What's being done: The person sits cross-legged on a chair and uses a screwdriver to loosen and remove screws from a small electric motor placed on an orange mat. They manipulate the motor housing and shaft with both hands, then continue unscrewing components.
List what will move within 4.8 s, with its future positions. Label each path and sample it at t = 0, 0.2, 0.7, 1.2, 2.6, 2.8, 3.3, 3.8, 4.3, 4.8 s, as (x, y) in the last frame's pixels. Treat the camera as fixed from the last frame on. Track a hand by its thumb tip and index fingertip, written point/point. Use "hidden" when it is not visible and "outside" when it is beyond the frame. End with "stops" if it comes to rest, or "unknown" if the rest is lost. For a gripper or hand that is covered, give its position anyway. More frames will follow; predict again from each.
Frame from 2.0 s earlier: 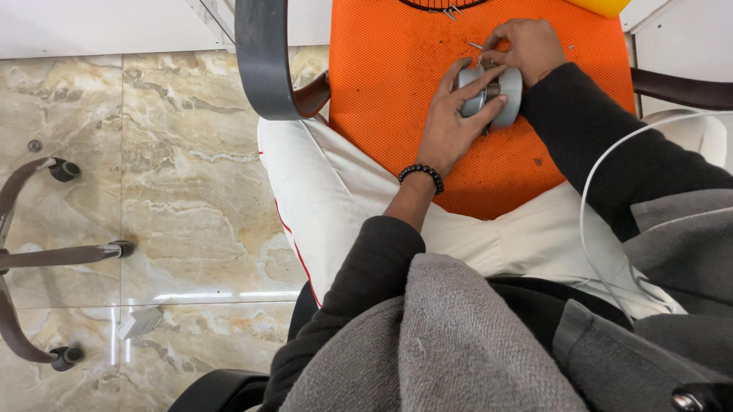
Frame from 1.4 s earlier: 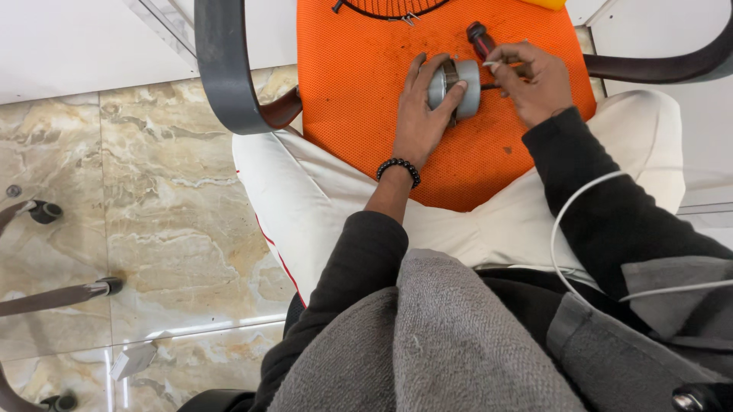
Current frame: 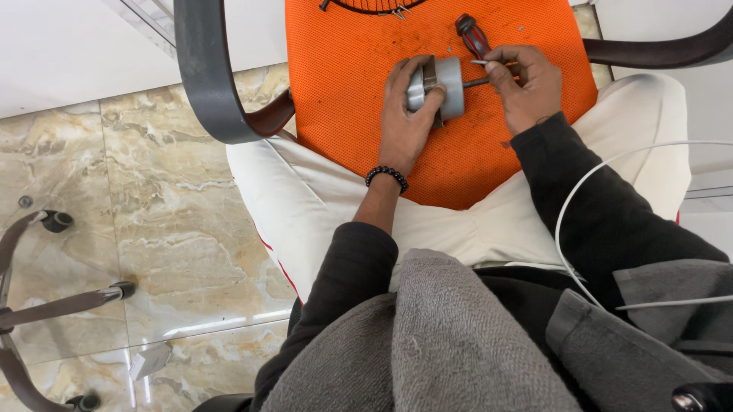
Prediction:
thin silver screw: (480, 62) (458, 77) (454, 84) (453, 82) (447, 79) stops
left hand: (442, 90)/(427, 57) (449, 90)/(432, 58) (455, 94)/(437, 58) (455, 91)/(429, 64) (399, 70)/(410, 59) (402, 57)/(399, 53) (413, 80)/(407, 81) (421, 84)/(417, 82) (427, 86)/(419, 84) (437, 92)/(428, 90)
right hand: (490, 66)/(491, 59) (471, 79)/(471, 71) (462, 85)/(462, 75) (463, 84)/(465, 74) (465, 97)/(464, 59) (464, 95)/(463, 57) (463, 95)/(461, 57) (461, 98)/(460, 58) (463, 95)/(459, 60) (460, 91)/(460, 68)

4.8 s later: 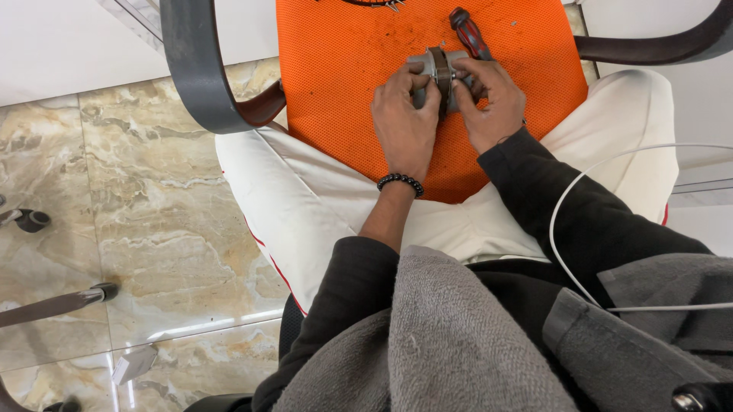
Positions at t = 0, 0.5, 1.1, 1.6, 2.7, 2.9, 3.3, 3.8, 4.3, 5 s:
red and black screwdriver: (475, 44) (475, 44) (475, 44) (475, 44) (464, 54) (487, 60) (506, 53) (507, 41) (533, 28) (543, 38)
thin silver screw: (444, 76) (444, 76) (444, 74) (446, 76) (452, 75) (451, 76) (451, 77) (453, 74) (446, 61) (448, 60)
left hand: (434, 86)/(426, 84) (428, 84)/(407, 46) (434, 86)/(407, 44) (432, 87)/(405, 44) (435, 86)/(414, 65) (434, 85)/(407, 60) (436, 85)/(408, 62) (463, 94)/(421, 60) (447, 72)/(416, 47) (448, 74)/(415, 46)
right hand: (457, 86)/(457, 63) (455, 82)/(461, 58) (457, 77)/(459, 71) (455, 83)/(463, 62) (487, 102)/(492, 77) (501, 89)/(496, 79) (504, 72)/(502, 75) (501, 66)/(503, 71) (522, 50)/(519, 55) (506, 41)/(503, 43)

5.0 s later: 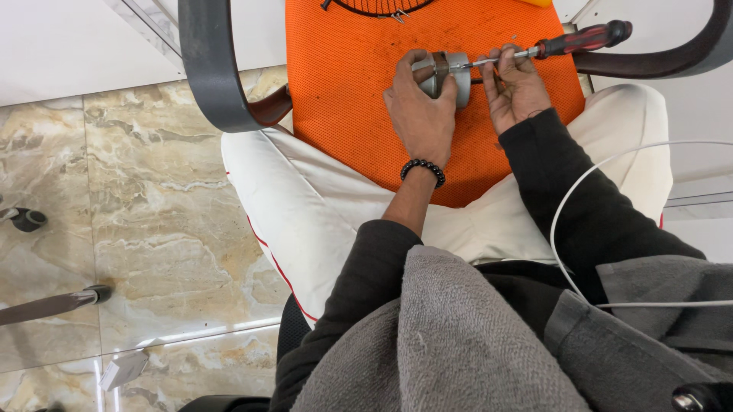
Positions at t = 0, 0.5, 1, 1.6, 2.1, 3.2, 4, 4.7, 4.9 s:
red and black screwdriver: (543, 49) (541, 50) (536, 55) (540, 59) (523, 66) (533, 40) (534, 57) stops
left hand: (452, 81)/(420, 53) (452, 80)/(420, 55) (452, 77)/(419, 51) (451, 79)/(423, 53) (451, 82)/(456, 64) (438, 77)/(420, 42) (439, 81)/(420, 48) stops
right hand: (508, 51)/(505, 53) (504, 53)/(502, 55) (510, 50)/(496, 53) (507, 53)/(491, 54) (499, 54)/(486, 70) (557, 73)/(569, 51) (588, 43)/(582, 48) stops

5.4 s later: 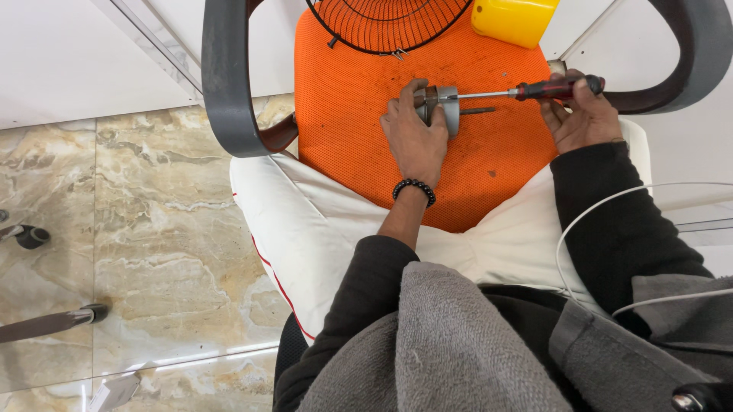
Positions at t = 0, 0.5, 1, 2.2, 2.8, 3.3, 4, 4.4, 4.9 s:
left hand: (440, 112)/(422, 84) (439, 112)/(423, 84) (438, 113)/(421, 84) (442, 115)/(426, 88) (442, 115)/(427, 89) (439, 113)/(422, 91) (429, 105)/(429, 96) stops
right hand: (582, 82)/(571, 79) (579, 80)/(567, 81) (568, 85)/(559, 77) (559, 80)/(547, 77) (555, 85)/(541, 77) (551, 81)/(540, 79) (559, 76)/(544, 80) (561, 79)/(545, 75) (560, 76)/(549, 74)

